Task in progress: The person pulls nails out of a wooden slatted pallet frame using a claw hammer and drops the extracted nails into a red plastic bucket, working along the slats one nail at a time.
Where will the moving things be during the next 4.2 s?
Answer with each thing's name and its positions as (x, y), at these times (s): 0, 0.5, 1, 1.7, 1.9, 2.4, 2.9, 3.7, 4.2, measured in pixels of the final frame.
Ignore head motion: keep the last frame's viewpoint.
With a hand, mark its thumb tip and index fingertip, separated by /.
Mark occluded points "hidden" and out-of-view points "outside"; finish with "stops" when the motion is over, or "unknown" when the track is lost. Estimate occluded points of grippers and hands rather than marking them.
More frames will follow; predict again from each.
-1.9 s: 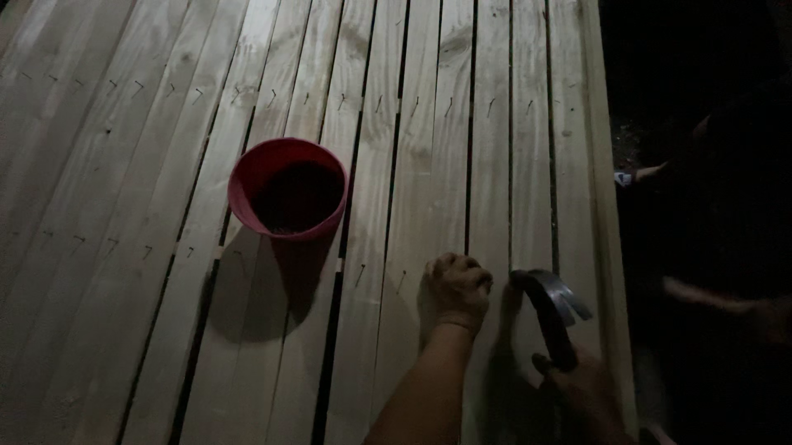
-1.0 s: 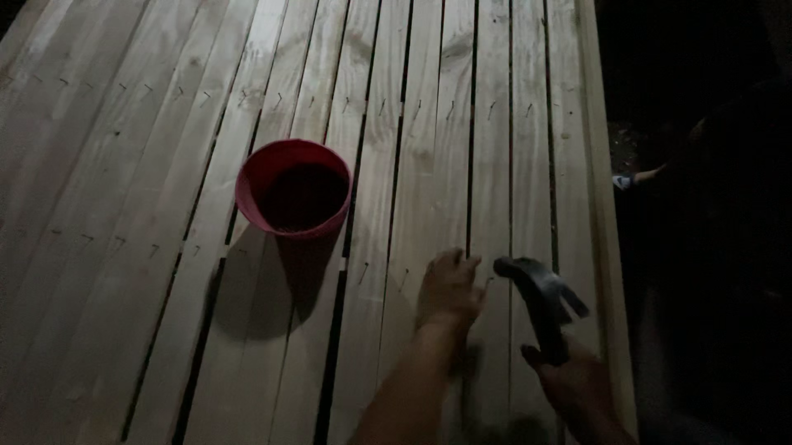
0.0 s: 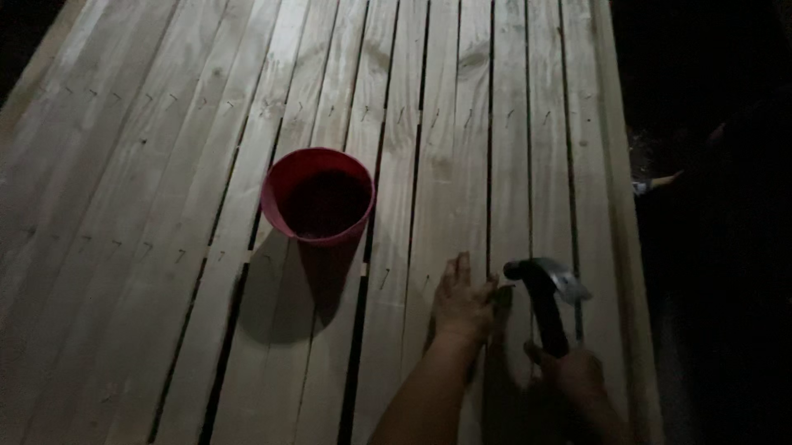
claw hammer: (544, 299) (556, 301) (548, 301) (543, 302) (546, 305) (547, 305) (546, 304) (544, 301) (597, 325)
left hand: (496, 309)/(493, 277) (494, 303)/(495, 273) (441, 243)/(433, 224) (334, 200)/(342, 202) (342, 217)/(343, 211) (339, 201)/(341, 202) (339, 200)/(345, 194) (334, 187)/(324, 175) (487, 253)/(488, 246)
right hand: (528, 351)/(554, 379) (529, 353)/(553, 379) (528, 347)/(547, 363) (519, 347)/(550, 365) (522, 347)/(556, 368) (527, 351)/(551, 370) (528, 348)/(545, 365) (532, 348)/(546, 359) (594, 369)/(612, 369)

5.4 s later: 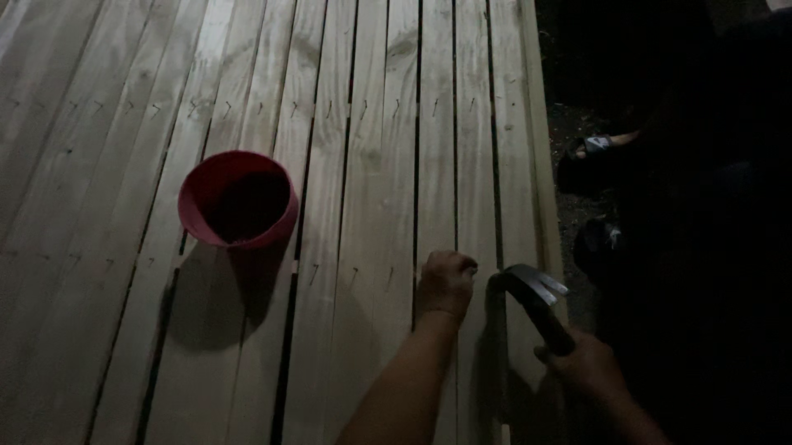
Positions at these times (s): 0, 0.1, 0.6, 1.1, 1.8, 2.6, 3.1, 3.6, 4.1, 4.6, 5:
claw hammer: (540, 305) (541, 305) (539, 309) (556, 293) (517, 300) (531, 283) (518, 292) (530, 298) (484, 294) stops
left hand: (470, 267)/(472, 267) (471, 268)/(473, 267) (473, 277)/(476, 273) (474, 275)/(478, 275) (474, 272)/(473, 275) (463, 291)/(457, 258) (447, 296)/(459, 258) (371, 226)/(375, 224) (268, 213)/(274, 201) (267, 221)/(272, 200) (255, 204)/(267, 198)
right hand: (537, 350)/(553, 346) (536, 351)/(549, 351) (537, 353)/(552, 348) (530, 333)/(547, 343) (508, 346)/(525, 349) (508, 334)/(529, 353) (486, 342)/(508, 366) (486, 345)/(502, 365) (447, 332)/(462, 350) (441, 332)/(455, 349) (443, 333)/(455, 349)

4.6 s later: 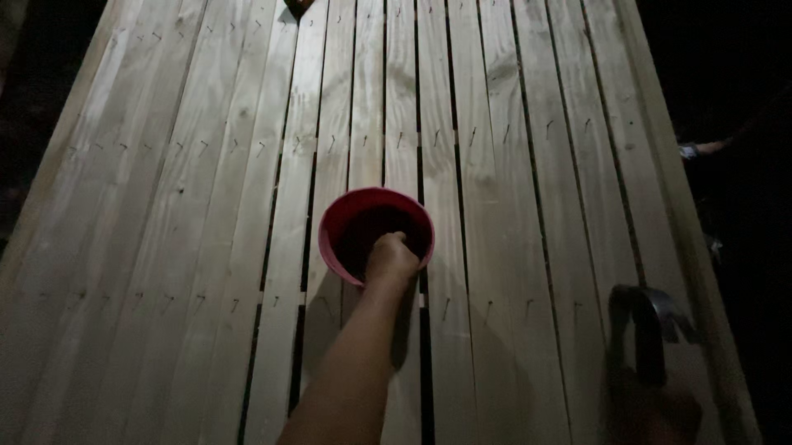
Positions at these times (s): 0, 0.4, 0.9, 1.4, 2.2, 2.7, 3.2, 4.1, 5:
claw hammer: (648, 329) (649, 328) (650, 328) (649, 329) (741, 353) (742, 362) (735, 359) (738, 341) (775, 306)
metal nail: hidden hidden hidden hidden (675, 292) (697, 309) stops
left hand: (406, 258)/(402, 235) (403, 243)/(408, 235) (399, 246)/(410, 231) (403, 233)/(401, 226) (666, 282)/(667, 278) (687, 303)/(691, 299) (693, 307)/(694, 302) (681, 308)/(680, 286) (692, 322)/(682, 293)
right hand: (604, 370)/(619, 388) (605, 370)/(617, 387) (606, 373)/(618, 389) (619, 375)/(625, 387) (732, 398)/(743, 393) (736, 405)/(756, 409) (730, 402)/(765, 401) (731, 387)/(743, 391) (755, 362)/(775, 368)

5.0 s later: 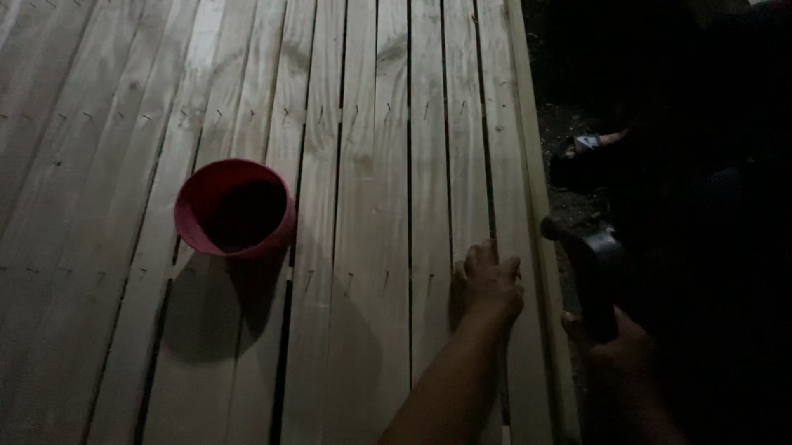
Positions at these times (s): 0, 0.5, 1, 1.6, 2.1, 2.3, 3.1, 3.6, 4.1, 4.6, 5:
claw hammer: (590, 274) (584, 312) (574, 310) (563, 306) (560, 302) (537, 290) (334, 325) (345, 330) (342, 325) (317, 335) (128, 379)
red plastic bucket: (235, 210) (235, 210) (235, 210) (235, 210) (235, 210) (235, 210) (235, 210) (235, 210) (232, 218) (194, 227) (10, 294)
left hand: (516, 289)/(515, 263) (527, 277)/(529, 275) (527, 277)/(524, 276) (501, 280)/(503, 255) (475, 276)/(484, 257) (416, 245)/(422, 222) (248, 227)/(256, 220) (244, 223)/(253, 226) (216, 239)/(227, 246) (174, 239)/(193, 250) outside
right hand: (567, 325)/(590, 332) (564, 349)/(591, 348) (560, 356)/(586, 350) (550, 338)/(574, 339) (543, 342)/(559, 343) (517, 331)/(536, 341) (334, 363)/(352, 355) (351, 377)/(373, 356) (340, 368)/(364, 357) (297, 365)/(322, 355) (128, 388)/(157, 376)

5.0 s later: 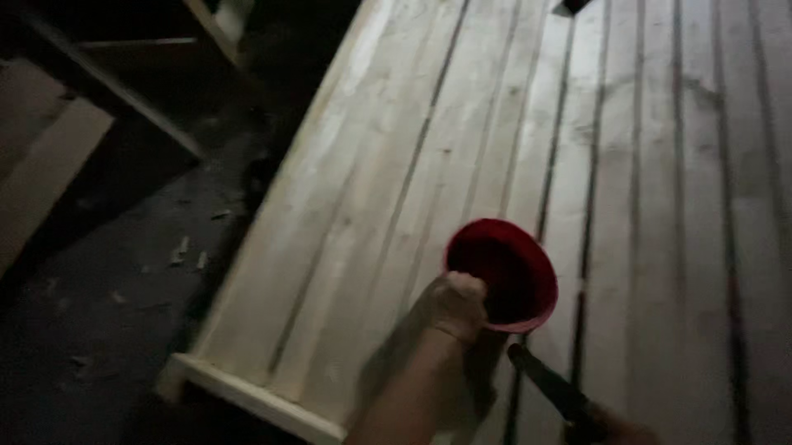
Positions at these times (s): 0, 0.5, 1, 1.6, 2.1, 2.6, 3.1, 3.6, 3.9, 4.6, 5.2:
claw hammer: (548, 383) (422, 352) (407, 355) (380, 326) (373, 311) (380, 310) (355, 327) (308, 374) (309, 374) (305, 373) (298, 372)
red plastic bucket: (500, 276) (362, 269) stops
metal nail: hidden hidden hidden hidden (292, 261) (243, 280) (221, 297) hidden hidden hidden (198, 353)
left hand: (465, 278)/(474, 295) (349, 279)/(349, 287) (333, 262)/(344, 258) (331, 258)/(336, 250) (304, 268)/(304, 264) (241, 284)/(244, 275) (217, 284)/(219, 284) (200, 311)/(207, 307) (201, 345)/(207, 344) (193, 360)/(201, 359) (193, 364)/(198, 360)
right hand: (572, 397)/(581, 391) (437, 391)/(455, 388) (429, 395)/(436, 357) (364, 358)/(387, 339) (363, 352)/(387, 332) (368, 355)/(391, 341) (345, 369)/(365, 354) (315, 406)/(331, 388) (319, 408)/(335, 392) (314, 408)/(324, 400) (306, 403)/(313, 395)

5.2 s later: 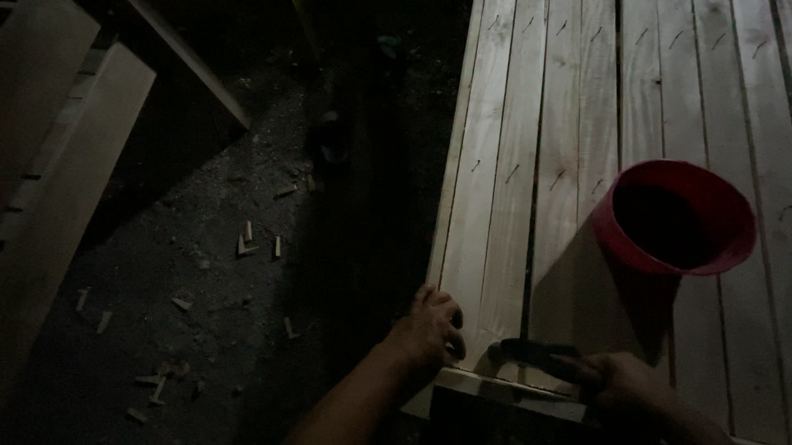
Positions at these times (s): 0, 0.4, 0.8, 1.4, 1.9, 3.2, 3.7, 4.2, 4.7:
claw hammer: (544, 358) (521, 347) (510, 352) (509, 356) (526, 337) (503, 346) (501, 347) (508, 350) (503, 340)
left hand: (454, 366)/(458, 361) (454, 369)/(458, 359) (447, 363)/(456, 352) (448, 367)/(454, 351) (433, 309)/(472, 276) (435, 312)/(471, 279) (435, 313)/(471, 279) (436, 319)/(470, 281) (445, 333)/(467, 284)
right hand: (588, 394)/(579, 383) (559, 389)/(554, 363) (558, 387)/(566, 389) (554, 388)/(552, 383) (572, 371)/(571, 346) (556, 377)/(550, 365) (557, 374)/(542, 359) (564, 380)/(556, 375) (546, 382)/(546, 375)

